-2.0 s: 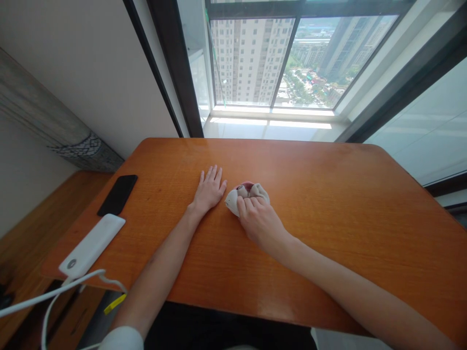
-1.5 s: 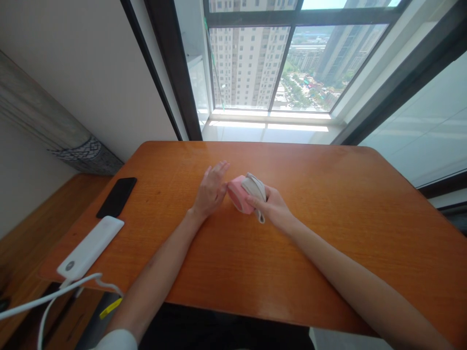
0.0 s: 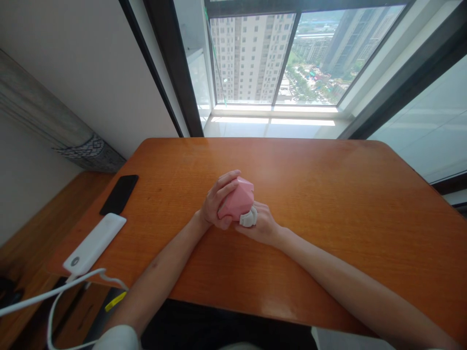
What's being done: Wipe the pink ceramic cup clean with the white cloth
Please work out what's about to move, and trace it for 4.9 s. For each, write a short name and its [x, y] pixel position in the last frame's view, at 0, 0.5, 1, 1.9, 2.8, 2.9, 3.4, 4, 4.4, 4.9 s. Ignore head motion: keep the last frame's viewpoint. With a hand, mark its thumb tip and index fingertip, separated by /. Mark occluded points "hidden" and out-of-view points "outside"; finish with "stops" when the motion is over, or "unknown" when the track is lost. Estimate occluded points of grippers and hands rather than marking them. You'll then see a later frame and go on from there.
pink faceted ceramic cup: [238, 198] [246, 203] [236, 201] [243, 200] [238, 191] [238, 195] [233, 195] [239, 188] stops
white cloth: [249, 217] [268, 209] [258, 211] [264, 207] [259, 197] [260, 198] [254, 199] [249, 207] [260, 194] [258, 195]
left hand: [229, 225]/[236, 183] [239, 229]/[248, 194] [232, 227]/[238, 186] [242, 230]/[241, 197] [235, 226]/[230, 178] [234, 234]/[230, 183] [229, 223]/[230, 181] [233, 202]/[237, 168] [240, 209]/[236, 167] [246, 209]/[242, 169]
right hand: [234, 221]/[241, 225] [256, 194]/[246, 186] [242, 211]/[241, 206] [248, 200]/[243, 186] [238, 214]/[243, 207] [239, 215]/[242, 203] [234, 211]/[239, 205] [238, 211]/[244, 214] [239, 204]/[248, 203] [245, 195]/[243, 187]

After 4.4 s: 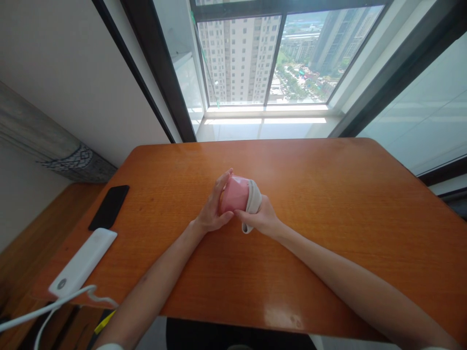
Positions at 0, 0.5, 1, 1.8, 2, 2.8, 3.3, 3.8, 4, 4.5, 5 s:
pink faceted ceramic cup: [235, 195] [235, 197] [236, 198] [241, 207] [239, 205] [238, 197] [237, 204] [230, 202] [232, 198] [229, 205] [234, 199]
white cloth: [253, 201] [251, 202] [255, 204] [263, 210] [259, 209] [258, 200] [258, 209] [245, 219] [252, 205] [251, 208] [253, 204]
left hand: [233, 219]/[228, 175] [240, 217]/[233, 177] [240, 213]/[237, 179] [242, 227]/[248, 198] [241, 226]/[244, 195] [240, 221]/[231, 176] [242, 226]/[235, 186] [229, 225]/[231, 186] [230, 224]/[227, 179] [226, 229]/[228, 187] unknown
right hand: [233, 213]/[242, 211] [238, 204]/[236, 194] [242, 200]/[237, 184] [250, 200]/[239, 191] [246, 197]/[239, 189] [236, 208]/[241, 204] [245, 192]/[243, 186] [229, 228]/[239, 229] [231, 219]/[241, 217] [230, 220]/[237, 214] [231, 217]/[242, 216]

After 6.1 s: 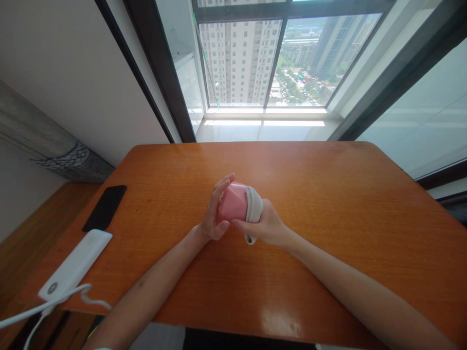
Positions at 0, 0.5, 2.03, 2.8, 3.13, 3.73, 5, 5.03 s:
pink faceted ceramic cup: [233, 202] [229, 207] [234, 204] [229, 207] [233, 202] [227, 211] [234, 201] [235, 200]
white cloth: [254, 207] [251, 214] [253, 207] [243, 223] [255, 207] [243, 224] [255, 207] [256, 205]
right hand: [231, 222]/[241, 219] [227, 230]/[239, 225] [230, 224]/[241, 219] [228, 233]/[239, 234] [231, 223]/[242, 220] [228, 236]/[240, 235] [233, 224]/[242, 219] [234, 221]/[241, 214]

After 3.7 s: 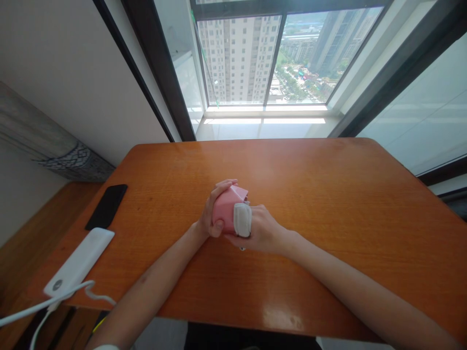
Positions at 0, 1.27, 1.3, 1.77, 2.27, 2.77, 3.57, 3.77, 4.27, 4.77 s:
pink faceted ceramic cup: [227, 207] [233, 197] [234, 196] [230, 206] [232, 201] [228, 205] [231, 208] [228, 208] [237, 202] [230, 208]
white cloth: [243, 220] [254, 203] [256, 201] [252, 208] [252, 205] [247, 215] [253, 208] [248, 215] [258, 201] [249, 217]
right hand: [228, 232]/[240, 231] [233, 220]/[242, 215] [233, 218]/[241, 210] [231, 225]/[238, 218] [233, 221]/[245, 220] [229, 229]/[244, 229] [231, 217]/[236, 213] [228, 233]/[241, 229] [236, 209]/[235, 199] [228, 232]/[241, 230]

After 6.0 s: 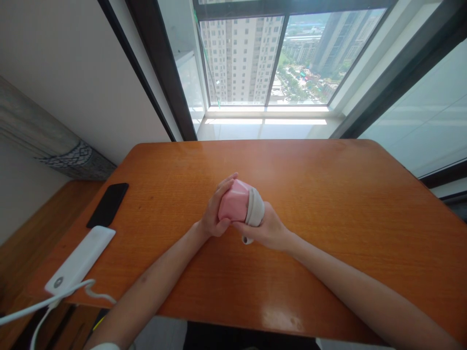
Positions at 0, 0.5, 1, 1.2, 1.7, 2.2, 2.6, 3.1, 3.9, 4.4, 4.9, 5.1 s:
pink faceted ceramic cup: [234, 201] [230, 209] [233, 203] [240, 203] [239, 210] [238, 212] [237, 215] [235, 215] [236, 217] [236, 215] [241, 207] [243, 206]
white cloth: [255, 209] [251, 215] [253, 210] [261, 203] [259, 208] [260, 210] [260, 212] [256, 221] [250, 235] [249, 235] [258, 221] [263, 207]
right hand: [232, 224]/[242, 223] [229, 234]/[241, 230] [231, 225]/[242, 225] [243, 204]/[242, 196] [242, 209]/[240, 200] [242, 211]/[244, 210] [239, 214]/[250, 220] [231, 242]/[246, 236] [226, 249]/[246, 241] [231, 236]/[243, 239] [234, 228]/[244, 228] [243, 221]/[243, 200]

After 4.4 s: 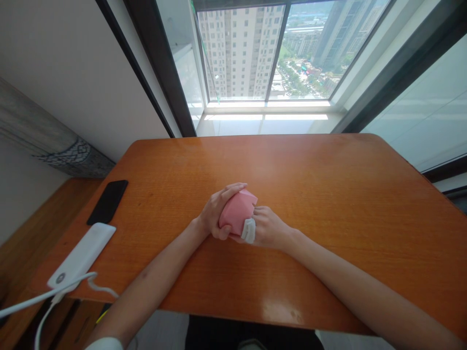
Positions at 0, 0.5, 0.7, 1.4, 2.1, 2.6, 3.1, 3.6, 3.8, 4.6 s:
pink faceted ceramic cup: [236, 210] [241, 203] [243, 201] [246, 205] [243, 205] stops
white cloth: [249, 230] [258, 216] [263, 202] [267, 209] [263, 211] [261, 206] [260, 211] [254, 221] stops
left hand: [232, 237]/[241, 188] [231, 223]/[239, 179] [236, 225]/[239, 177] [246, 232]/[246, 184] [244, 226]/[243, 183] [240, 228]/[241, 184] [238, 227]/[241, 183] [235, 227]/[242, 185] stops
right hand: [231, 232]/[243, 234] [234, 224]/[245, 223] [243, 216]/[243, 195] [256, 197]/[246, 195] [255, 195]/[243, 194] [244, 212]/[241, 196] [238, 229]/[239, 213] [233, 234]/[241, 231] [233, 233]/[241, 231] [237, 225]/[242, 230]

